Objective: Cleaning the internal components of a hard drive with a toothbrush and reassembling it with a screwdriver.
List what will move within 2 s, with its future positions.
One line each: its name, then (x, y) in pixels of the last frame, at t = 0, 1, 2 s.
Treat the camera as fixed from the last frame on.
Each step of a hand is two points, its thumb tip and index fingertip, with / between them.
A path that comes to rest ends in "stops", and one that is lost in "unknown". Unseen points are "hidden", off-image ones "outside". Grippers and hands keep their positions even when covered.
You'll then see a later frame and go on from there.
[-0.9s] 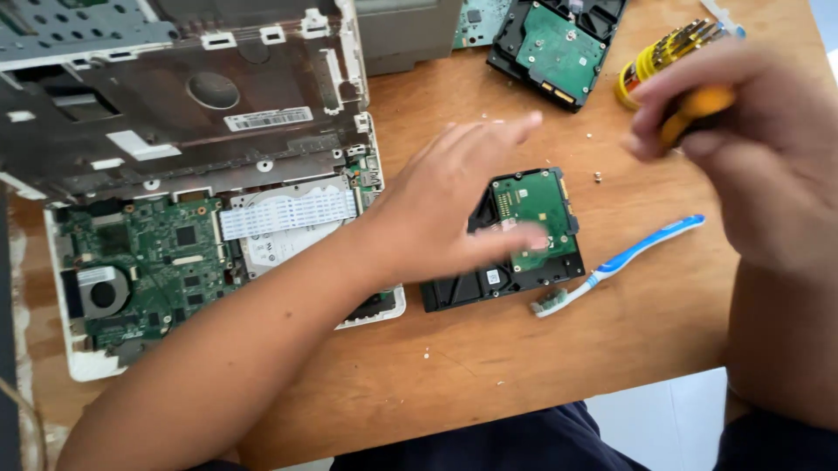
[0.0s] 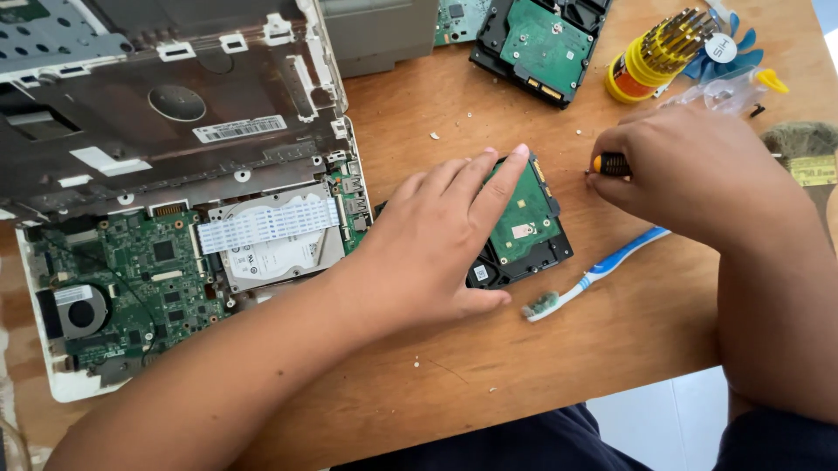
orange and black screwdriver: (610, 165) (557, 248) (658, 143)
left hand: (505, 305)/(522, 153) (516, 290)/(513, 168) (518, 288)/(516, 161)
right hand: (597, 177)/(620, 180) (571, 235)/(581, 247) (684, 117)/(676, 67)

